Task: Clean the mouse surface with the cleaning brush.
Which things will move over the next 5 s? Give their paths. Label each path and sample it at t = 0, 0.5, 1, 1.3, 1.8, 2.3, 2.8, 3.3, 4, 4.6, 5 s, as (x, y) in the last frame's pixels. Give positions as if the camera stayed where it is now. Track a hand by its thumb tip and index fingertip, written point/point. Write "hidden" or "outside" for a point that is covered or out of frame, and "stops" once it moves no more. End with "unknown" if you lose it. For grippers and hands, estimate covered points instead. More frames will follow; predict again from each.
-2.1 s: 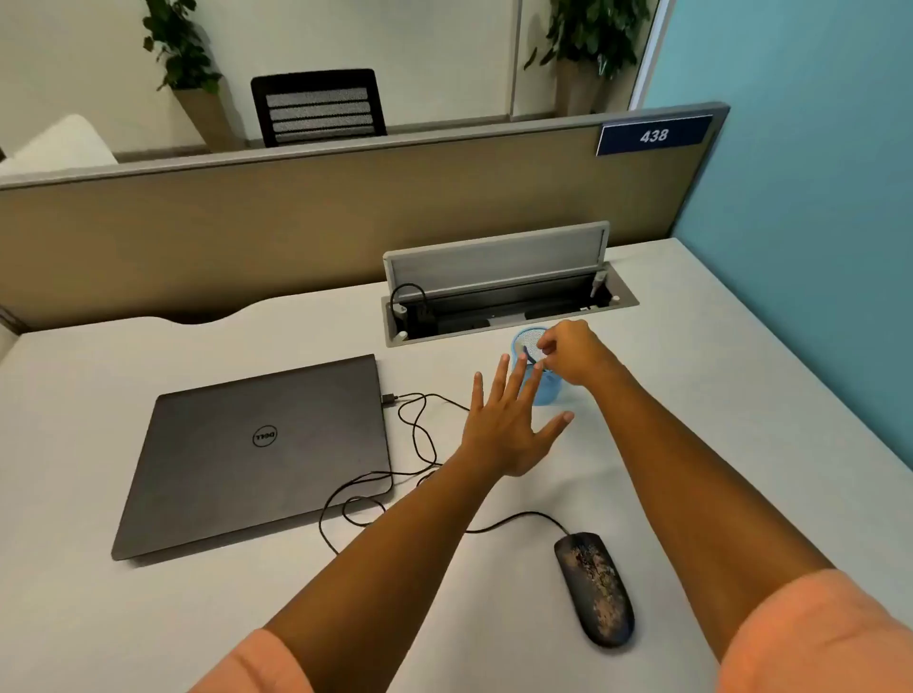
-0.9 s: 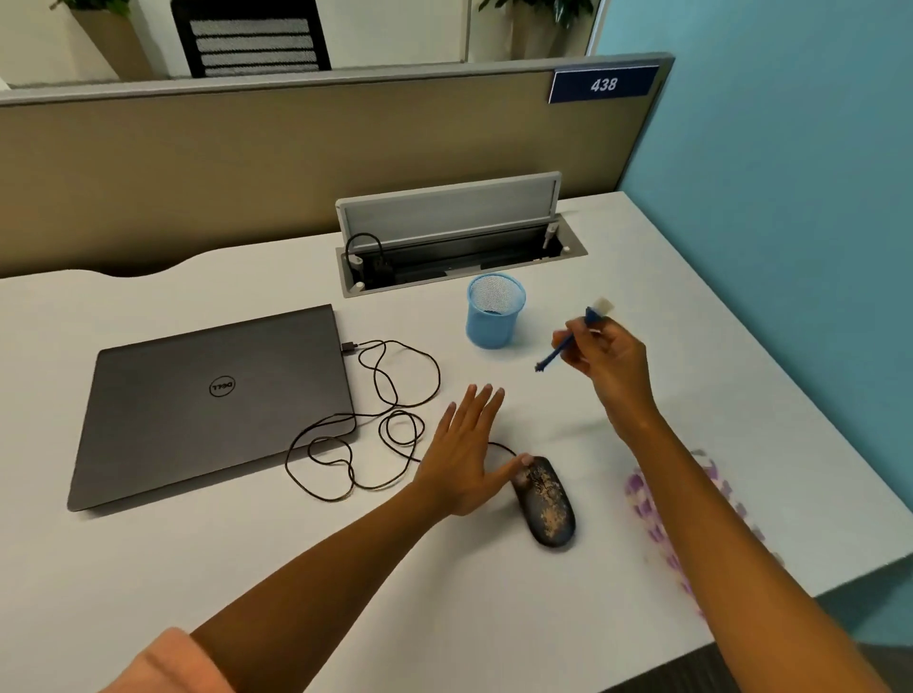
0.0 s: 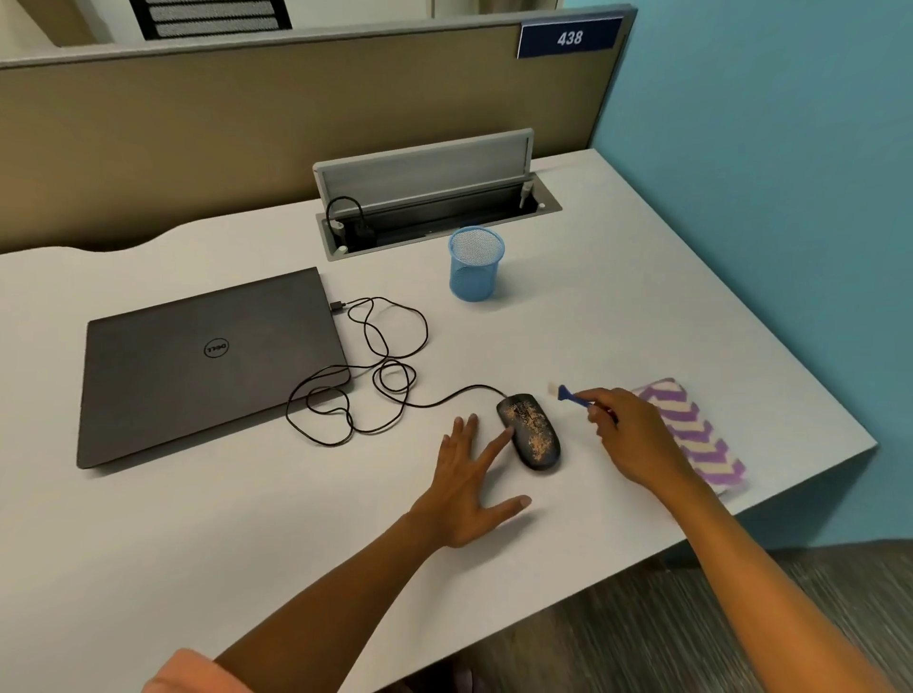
small blue cleaning brush: (582, 400) (545, 403) (545, 415) (548, 406) (540, 417) (547, 440) (546, 466) (572, 493) (549, 466) (586, 485) (582, 472)
right hand: (589, 406)/(581, 401) (552, 403)/(550, 397) (547, 414)/(541, 411) (551, 409)/(542, 402) (545, 422)/(537, 414) (550, 445)/(536, 434) (553, 475)/(536, 458) (574, 501)/(561, 485) (558, 497)/(547, 472) (594, 489)/(585, 473) (588, 472)/(581, 458)

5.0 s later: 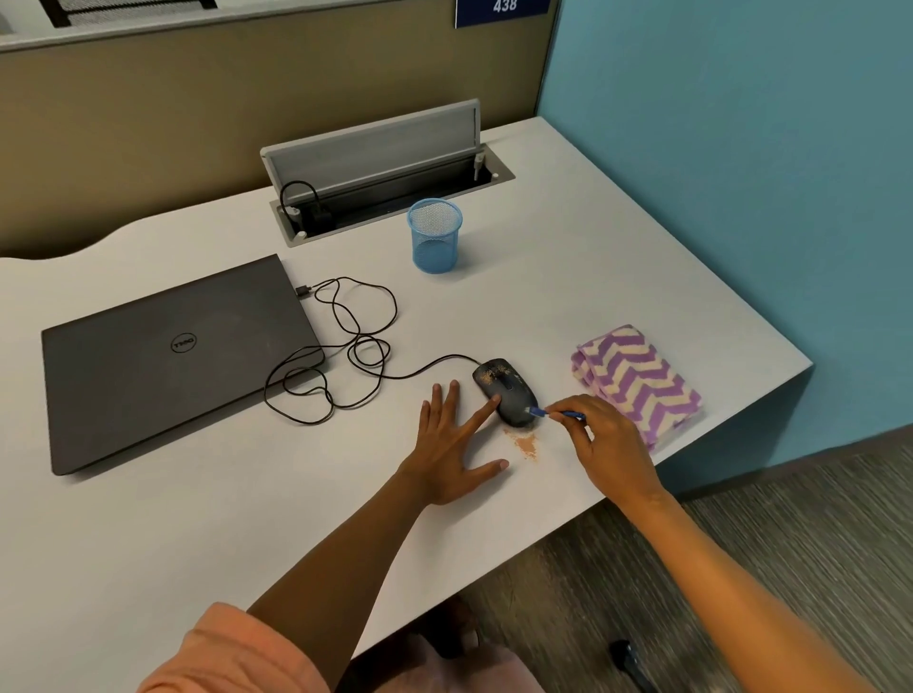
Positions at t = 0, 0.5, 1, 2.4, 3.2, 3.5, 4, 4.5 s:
small blue cleaning brush: (553, 414) (566, 407) (542, 374) (543, 343) (516, 347) (530, 335) (524, 346) (524, 353)
right hand: (559, 414)/(552, 403) (569, 408)/(560, 399) (549, 363)/(544, 366) (545, 336)/(538, 343) (518, 332)/(518, 339) (533, 319)/(530, 331) (526, 333)/(527, 343) (521, 335)/(524, 344)

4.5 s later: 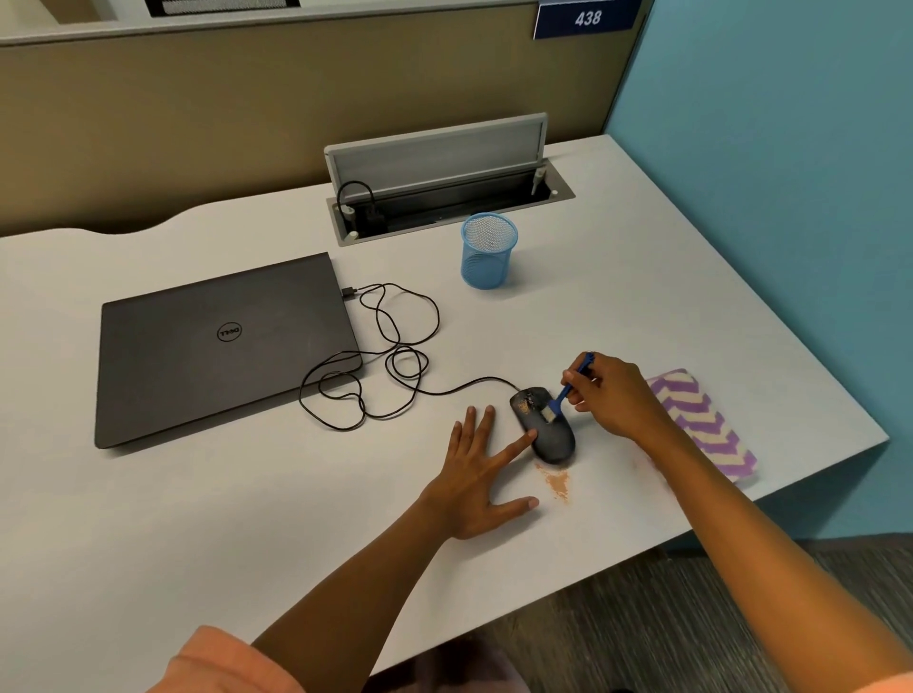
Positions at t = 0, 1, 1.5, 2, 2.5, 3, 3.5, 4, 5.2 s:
small blue cleaning brush: (568, 387) (564, 364) (590, 372) (578, 393) (572, 400) (561, 393) (552, 384) (540, 384) (529, 386)
left hand: (536, 497)/(531, 428) (535, 497)/(531, 427) (535, 498)/(530, 427) (536, 499)/(530, 428) (535, 498)/(530, 428) (535, 498)/(530, 427) (535, 498)/(529, 428) (535, 500)/(530, 429) (555, 498)/(544, 426)
right hand: (567, 369)/(569, 378) (570, 352)/(566, 358) (590, 360)/(586, 366) (584, 380)/(582, 386) (571, 387)/(571, 396) (559, 379)/(557, 389) (552, 367)/(547, 374) (538, 371)/(541, 377) (522, 377)/(522, 380)

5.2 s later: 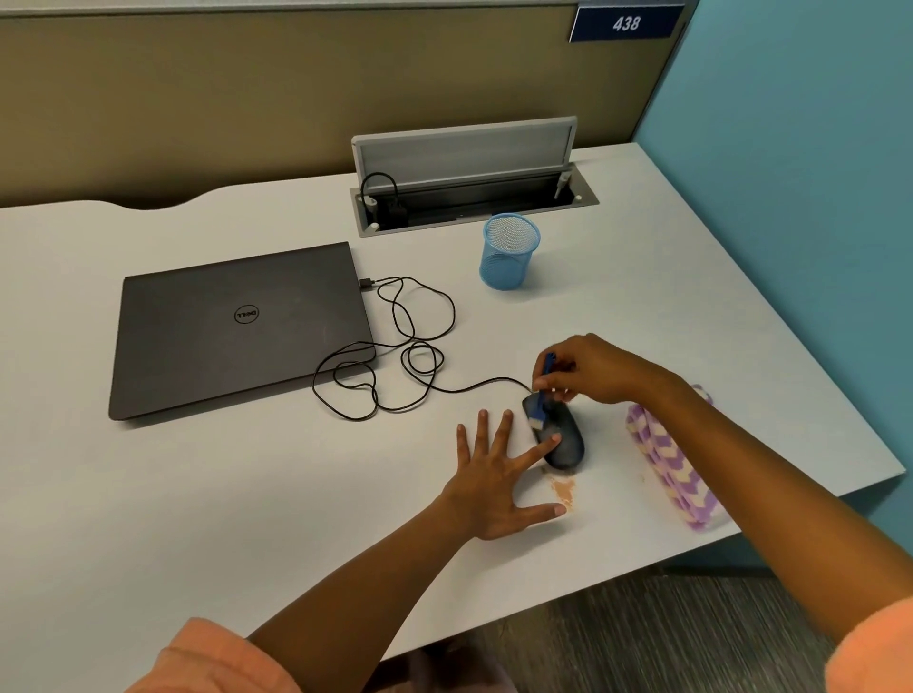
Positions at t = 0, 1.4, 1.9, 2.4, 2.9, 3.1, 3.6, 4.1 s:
small blue cleaning brush: (542, 390) (569, 370) (560, 374) (565, 366) (562, 370) (575, 387) (582, 400) (572, 390)
right hand: (536, 381)/(536, 384) (571, 358)/(569, 361) (567, 356)/(565, 359) (567, 356)/(566, 359) (567, 362)/(564, 368) (573, 374)/(572, 378) (584, 393)/(582, 390) (582, 380)/(576, 382)

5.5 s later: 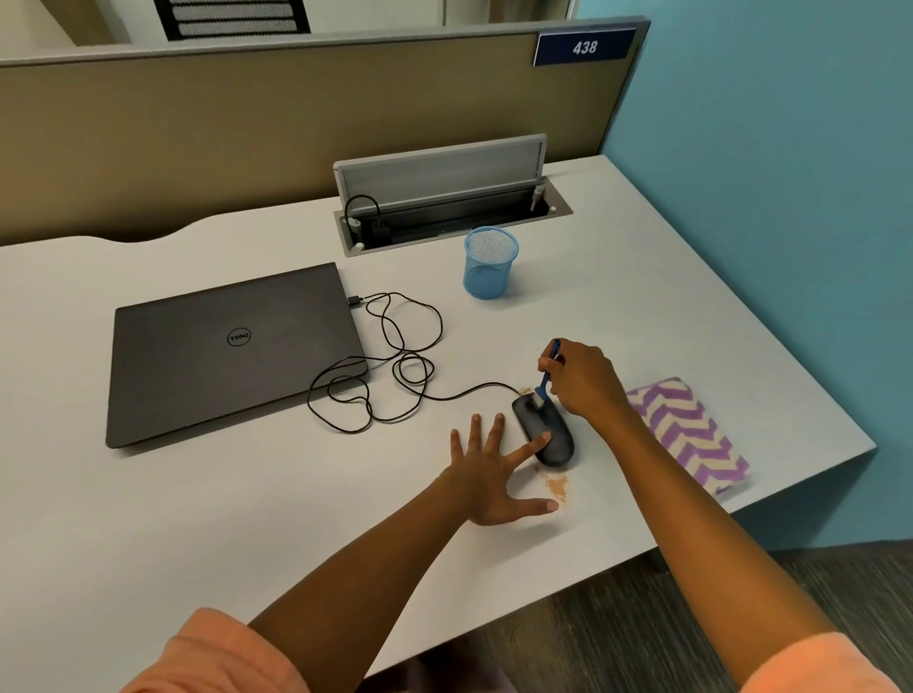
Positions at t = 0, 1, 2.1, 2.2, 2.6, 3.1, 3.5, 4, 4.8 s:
small blue cleaning brush: (546, 374) (548, 367) (544, 374) (538, 374) (563, 396) (562, 388) (572, 406) (574, 430) (586, 463)
right hand: (551, 368)/(546, 365) (554, 364)/(548, 363) (548, 362)/(541, 371) (544, 360)/(538, 366) (564, 381)/(558, 387) (569, 379)/(562, 382) (574, 392)/(570, 393) (579, 437)/(565, 425) (584, 468)/(572, 455)

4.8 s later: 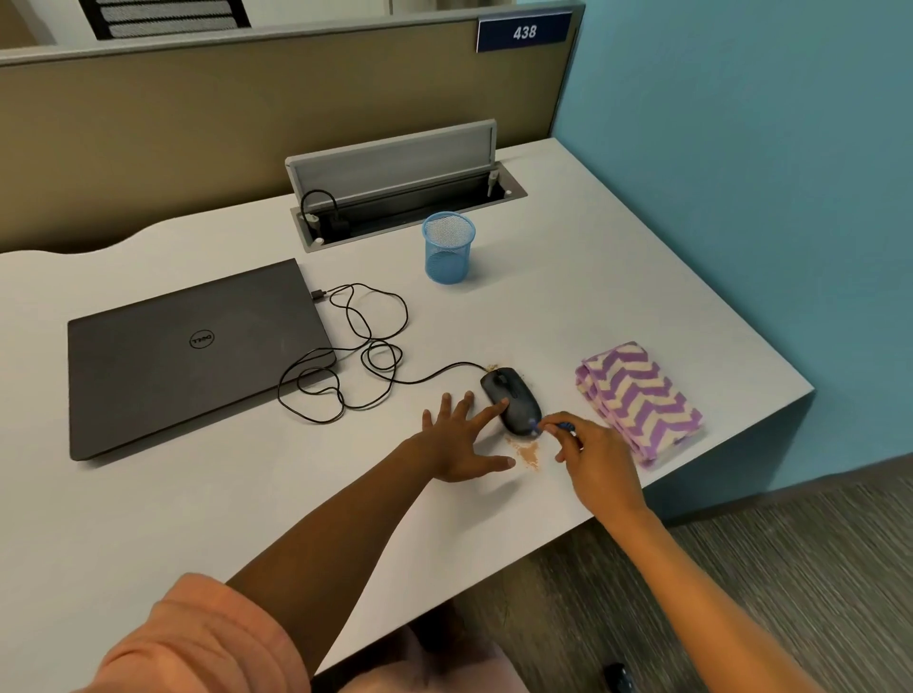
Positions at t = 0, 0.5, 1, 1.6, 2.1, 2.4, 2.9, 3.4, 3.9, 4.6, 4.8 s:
small blue cleaning brush: (551, 426) (537, 411) (526, 409) (527, 437) (542, 426) (533, 415) (509, 418) (526, 394) (520, 373) (492, 343) (492, 346)
left hand: (511, 461)/(503, 398) (510, 462)/(502, 399) (511, 461)/(503, 397) (505, 461)/(492, 387) (510, 463)/(502, 393) (509, 459)/(499, 392) (504, 462)/(485, 383) (498, 472)/(488, 386) (495, 479)/(490, 394) (496, 480)/(500, 400) (496, 479)/(500, 400)
right hand: (549, 430)/(537, 421) (541, 416)/(535, 400) (527, 411)/(520, 400) (530, 437)/(520, 422) (546, 433)/(538, 418) (533, 422)/(524, 412) (510, 424)/(502, 408) (527, 392)/(522, 384) (518, 362)/(516, 365) (489, 332)/(487, 338) (494, 333)/(490, 340)

